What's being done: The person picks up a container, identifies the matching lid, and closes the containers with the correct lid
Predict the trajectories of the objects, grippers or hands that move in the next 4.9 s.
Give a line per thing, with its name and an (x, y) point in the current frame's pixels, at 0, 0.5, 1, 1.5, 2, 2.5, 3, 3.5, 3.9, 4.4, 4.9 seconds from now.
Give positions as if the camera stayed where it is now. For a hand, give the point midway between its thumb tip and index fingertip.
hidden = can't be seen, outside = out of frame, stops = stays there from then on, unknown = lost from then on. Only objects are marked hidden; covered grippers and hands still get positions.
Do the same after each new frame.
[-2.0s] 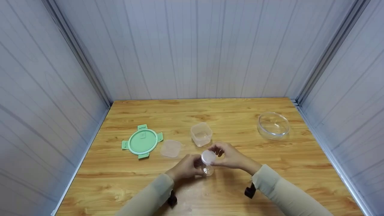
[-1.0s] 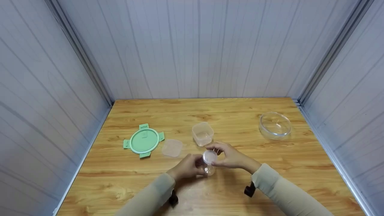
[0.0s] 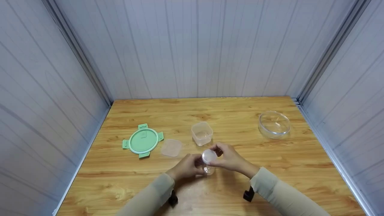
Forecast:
small clear jar with white cap: (209, 163) (209, 163) (209, 163) (211, 161) (216, 153) (221, 145) (227, 137) (231, 132) (232, 129) stops
left hand: (205, 167) (207, 166) (207, 166) (208, 164) (214, 155) (216, 149) (223, 141) (226, 135) (227, 131) stops
right hand: (206, 157) (207, 157) (207, 156) (209, 153) (214, 145) (220, 137) (227, 129) (230, 124) (231, 121) stops

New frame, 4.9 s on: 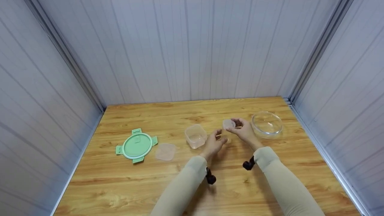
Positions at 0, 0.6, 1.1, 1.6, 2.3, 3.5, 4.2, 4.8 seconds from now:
left hand: (222, 132) (220, 135) (216, 143) (213, 148) (207, 153) (192, 141) (185, 135) (186, 135)
right hand: (227, 122) (227, 123) (227, 123) (227, 123) (228, 121) (220, 115) (211, 125) (205, 130)

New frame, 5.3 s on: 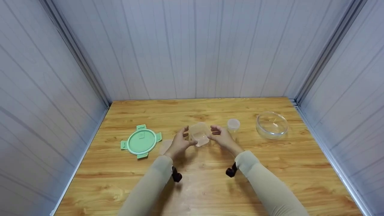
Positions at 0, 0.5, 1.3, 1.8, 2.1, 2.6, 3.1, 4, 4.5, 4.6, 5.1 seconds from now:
clear square plastic container: (200, 134) (200, 134) (200, 136) (203, 140) (204, 141) (208, 146) (211, 153) (211, 157) stops
left hand: (191, 132) (193, 133) (195, 135) (196, 138) (198, 140) (200, 145) (203, 151) (204, 156) stops
right hand: (208, 130) (205, 129) (204, 132) (208, 136) (210, 138) (213, 145) (216, 152) (217, 158) (216, 154) (216, 153) (213, 153)

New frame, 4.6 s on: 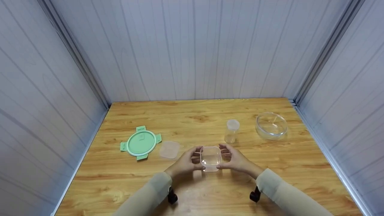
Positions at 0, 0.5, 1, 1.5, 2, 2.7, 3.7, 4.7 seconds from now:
left hand: (203, 156) (202, 155) (198, 155) (192, 150) (183, 147) (171, 145) (166, 147) (172, 149)

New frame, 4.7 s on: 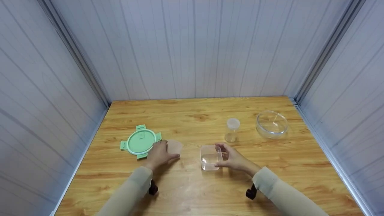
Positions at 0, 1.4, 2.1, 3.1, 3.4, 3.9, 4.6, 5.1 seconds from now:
translucent square plastic lid: (173, 148) (175, 149) (175, 152) (178, 150) (180, 148) (181, 144) (187, 138) (195, 137)
left hand: (172, 148) (172, 148) (170, 145) (175, 143) (175, 141) (176, 138) (181, 133) (188, 134)
right hand: (213, 153) (213, 153) (213, 153) (213, 153) (213, 153) (213, 153) (214, 143) (212, 138)

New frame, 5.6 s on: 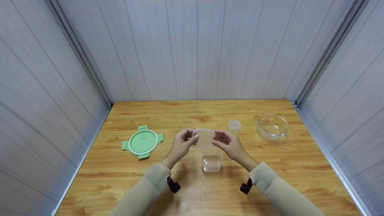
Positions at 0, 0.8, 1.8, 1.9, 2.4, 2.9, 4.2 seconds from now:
translucent square plastic lid: (203, 138) (209, 140) (211, 146) (211, 146) (211, 148) (211, 151) (212, 155)
left hand: (195, 135) (201, 137) (204, 146) (204, 147) (204, 149) (204, 152) (206, 156)
right hand: (212, 136) (214, 136) (216, 141) (216, 141) (215, 142) (214, 150) (214, 155)

